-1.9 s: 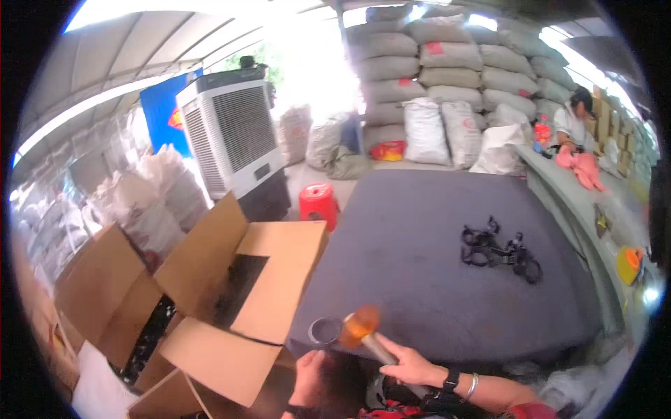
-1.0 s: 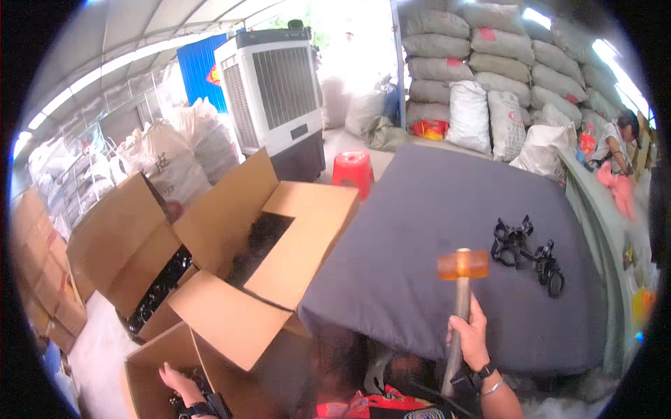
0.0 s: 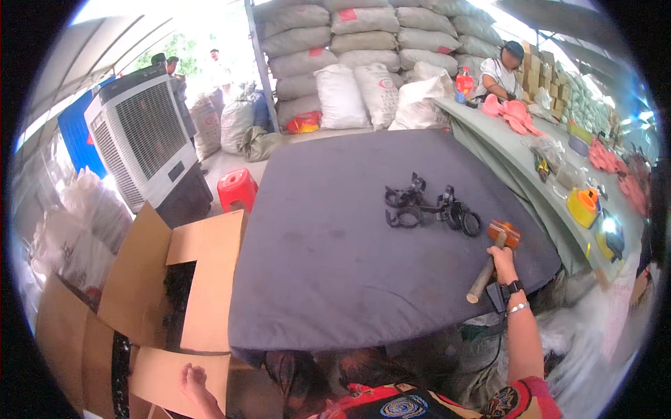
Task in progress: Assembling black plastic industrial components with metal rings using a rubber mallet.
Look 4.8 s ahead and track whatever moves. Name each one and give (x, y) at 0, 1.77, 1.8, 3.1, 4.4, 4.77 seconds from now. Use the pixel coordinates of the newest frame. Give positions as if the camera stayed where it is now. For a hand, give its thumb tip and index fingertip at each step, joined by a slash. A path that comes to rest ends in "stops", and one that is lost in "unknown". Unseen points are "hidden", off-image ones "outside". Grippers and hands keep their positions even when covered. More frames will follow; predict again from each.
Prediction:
left hand: (189, 369)/(190, 364) (279, 323)/(279, 319) (282, 321)/(282, 317) (267, 309)/(267, 304) (277, 321)/(275, 316) (287, 314)/(284, 309)
right hand: (492, 247)/(493, 250) (445, 292)/(451, 273) (445, 293)/(451, 274) (441, 285)/(445, 275) (511, 366)/(527, 353) (520, 373)/(539, 363)

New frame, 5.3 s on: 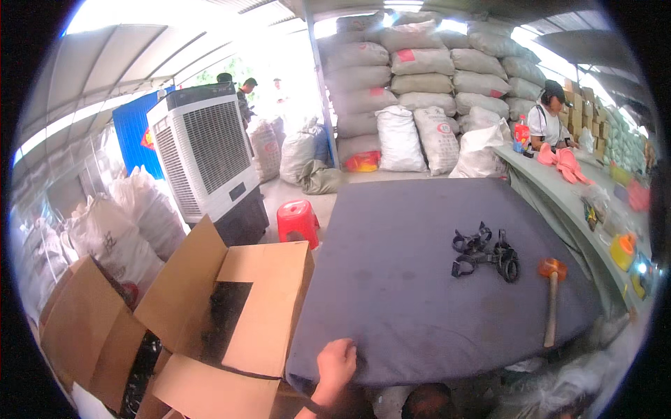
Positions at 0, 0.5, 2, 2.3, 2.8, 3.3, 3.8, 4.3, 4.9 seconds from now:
black plastic ring clamp: (463, 267) (463, 267) (463, 267) (463, 267) (458, 269) (452, 280) (445, 294) (412, 346) (395, 362)
left hand: (352, 348)/(350, 343) (340, 348)/(339, 341) (342, 345)/(341, 340) (343, 345)/(342, 341) (340, 349)/(340, 344) (344, 345)/(342, 341) (346, 344)/(344, 343) (387, 359)/(400, 364) (380, 373)/(382, 382)
right hand: (553, 415)/(564, 411) outside (511, 305)/(523, 271) (516, 303)/(525, 273) (456, 278)/(456, 259) (444, 276)/(449, 251) (435, 294)/(434, 286) (413, 378)/(415, 370) (507, 325)/(515, 295)

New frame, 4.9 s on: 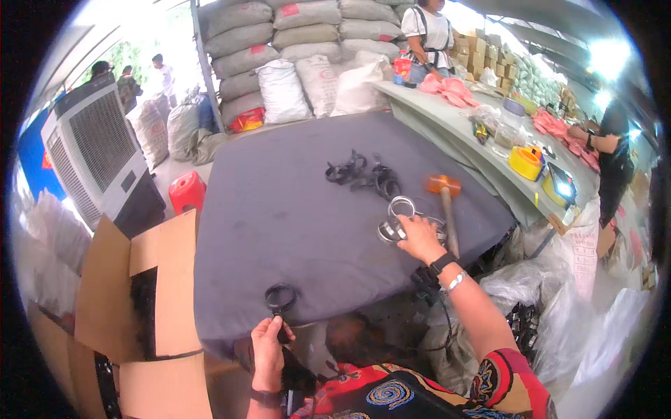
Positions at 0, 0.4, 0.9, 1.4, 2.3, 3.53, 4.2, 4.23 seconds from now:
black plastic ring clamp: (279, 301) (279, 304) (287, 309) (286, 305) (273, 297) (261, 307) (273, 313) (273, 313)
silver metal ring: hidden hidden (355, 264) (342, 276) (291, 314) (297, 306) (278, 301) (275, 302)
silver metal ring: hidden hidden (356, 262) (342, 273) (291, 312) (340, 246) stops
left hand: (278, 317)/(283, 327) (280, 323)/(286, 331) (284, 331)/(288, 338) (291, 328)/(291, 327) (289, 318)/(285, 313) (265, 329)/(269, 331) (268, 337)/(275, 346) (268, 337)/(275, 346)
right hand: (401, 246)/(401, 216) (407, 228)/(407, 210) (355, 252)/(350, 252) (347, 264)/(342, 260) (300, 322)/(300, 318) (308, 321)/(292, 292) (301, 303)/(273, 287) (298, 303)/(268, 289)

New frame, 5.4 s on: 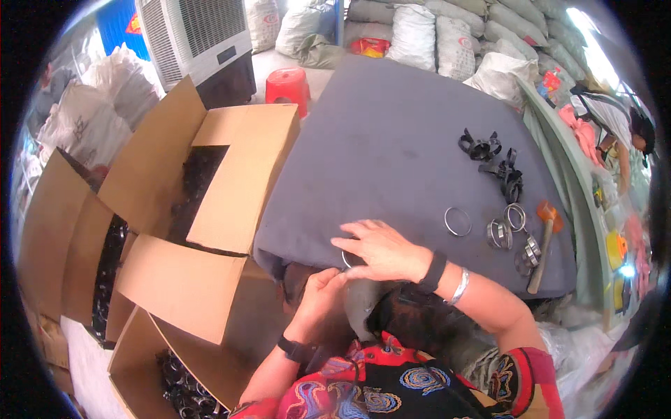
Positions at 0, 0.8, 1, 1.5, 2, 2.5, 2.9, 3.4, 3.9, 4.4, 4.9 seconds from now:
black plastic ring clamp: (353, 260) (392, 248) (405, 180) stops
silver metal ring: (353, 257) (370, 242) (396, 185) stops
silver metal ring: (457, 221) (457, 221) (457, 221) (457, 221) (457, 221) (457, 221) (457, 221) (457, 221) (448, 217) (438, 244) (372, 254)
black plastic ring clamp: hidden hidden hidden hidden (465, 154) (463, 178) stops
black plastic ring clamp: hidden hidden hidden hidden hidden hidden (497, 170) (382, 237) (373, 256) stops
left hand: (346, 276)/(348, 287) (322, 242)/(338, 249) (340, 229)/(340, 226) (357, 240)/(357, 238) (356, 240)/(356, 236) (355, 234)/(353, 233) (356, 231)/(352, 232) (384, 261)/(394, 266) (353, 275)/(352, 283) (352, 276)/(353, 284) (360, 277)/(362, 286)
right hand: (359, 271)/(341, 247) (372, 258)/(357, 227) (379, 198)/(387, 174) (448, 129)/(462, 124) (465, 174)/(463, 152) (463, 176)/(466, 172) (494, 158)/(495, 161) (405, 277)/(406, 271) (440, 232)/(458, 199) (436, 260)/(438, 223) (374, 273)/(365, 234)

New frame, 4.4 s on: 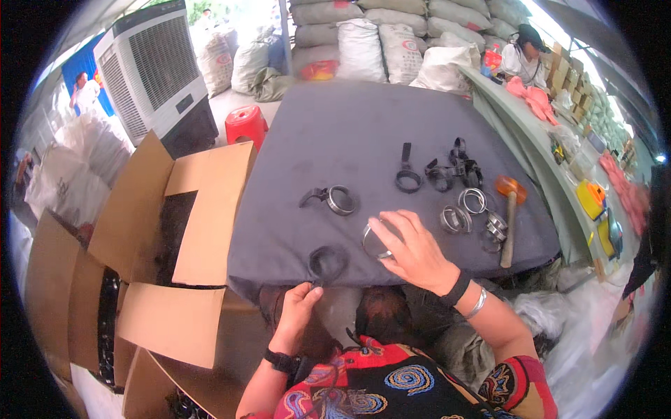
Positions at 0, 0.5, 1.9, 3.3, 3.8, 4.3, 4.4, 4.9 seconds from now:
silver metal ring: (377, 240) (327, 263) hidden (349, 190) stops
black plastic ring clamp: (408, 175) (408, 175) (408, 175) (395, 172) (340, 257) (330, 264) stops
black plastic ring clamp: (326, 265) (329, 266) hidden (345, 187) stops
silver metal ring: hidden hidden hidden hidden hidden (411, 232) (404, 241) (402, 242)
left hand: (319, 288)/(322, 295) (326, 287)/(329, 295) (324, 294)/(326, 297) (310, 249)/(303, 237) (326, 279)/(329, 289) (321, 285)/(324, 294) stops
right hand: (387, 257)/(372, 221) (335, 280)/(320, 246) (301, 273)/(297, 247) (394, 198)/(395, 193) (424, 224)/(436, 217) (429, 224)/(422, 228) (418, 232)/(412, 238) (404, 257)/(402, 219)

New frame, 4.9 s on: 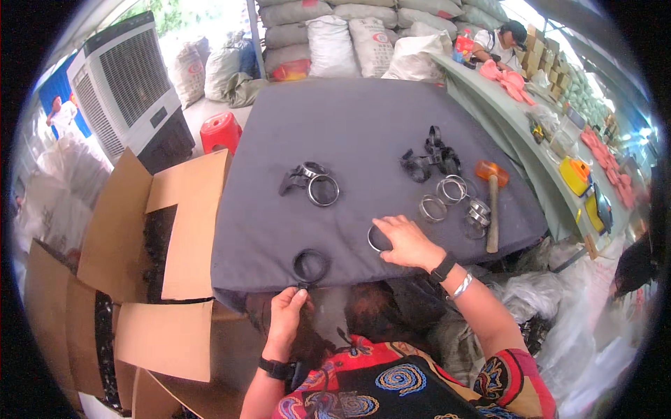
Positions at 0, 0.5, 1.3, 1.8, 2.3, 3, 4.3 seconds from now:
black plastic ring clamp: (309, 268) (309, 270) (309, 268) (308, 274) (292, 273) hidden (314, 175)
silver metal ring: (381, 238) (352, 244) (359, 253) (301, 271) (282, 270) hidden (323, 166)
left hand: (304, 292)/(308, 301) (304, 295)/(308, 303) (305, 292)/(310, 301) (311, 294)/(315, 302) (311, 294)/(314, 300) (320, 285)/(322, 296) (283, 258)/(282, 252)
right hand: (384, 253)/(379, 215) (372, 254)/(351, 232) (370, 265)/(358, 232) (326, 281)/(298, 256) (303, 282)/(287, 252) (294, 271)/(286, 249) (311, 197)/(325, 173)

